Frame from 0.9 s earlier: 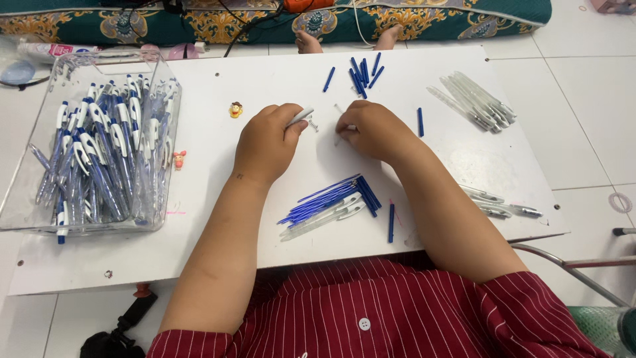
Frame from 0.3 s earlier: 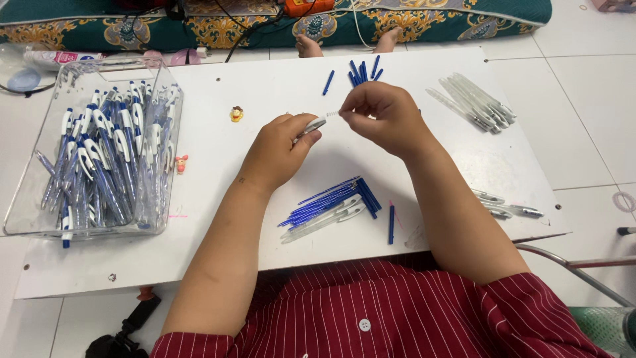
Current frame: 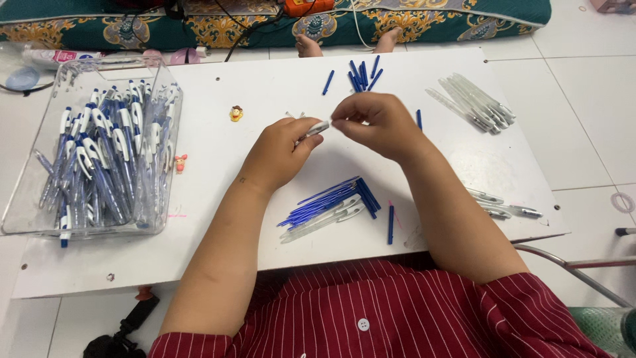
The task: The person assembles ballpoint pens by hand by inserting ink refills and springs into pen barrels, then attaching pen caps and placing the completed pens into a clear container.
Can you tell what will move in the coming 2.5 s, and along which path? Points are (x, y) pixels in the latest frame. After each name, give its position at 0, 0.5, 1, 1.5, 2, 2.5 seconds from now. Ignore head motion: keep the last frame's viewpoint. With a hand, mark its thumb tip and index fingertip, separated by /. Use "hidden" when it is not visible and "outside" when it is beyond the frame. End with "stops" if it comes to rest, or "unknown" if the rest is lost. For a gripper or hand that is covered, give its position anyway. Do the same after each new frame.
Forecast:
clear pen barrel with white clip: (316, 129) (306, 116) (309, 121) (313, 117) (320, 124) (317, 121)
blue ink refill: hidden hidden (312, 192) (383, 74) (342, 104) hidden
left hand: (321, 132)/(326, 124) (309, 121)/(309, 116) (310, 123)/(312, 121) (321, 121)/(323, 117) (325, 127)/(330, 130) (320, 124)/(322, 123)
right hand: (341, 123)/(332, 112) (349, 175)/(338, 169) (332, 181)/(328, 178) (366, 100)/(361, 87) (332, 115)/(328, 108) (374, 183)/(370, 178)

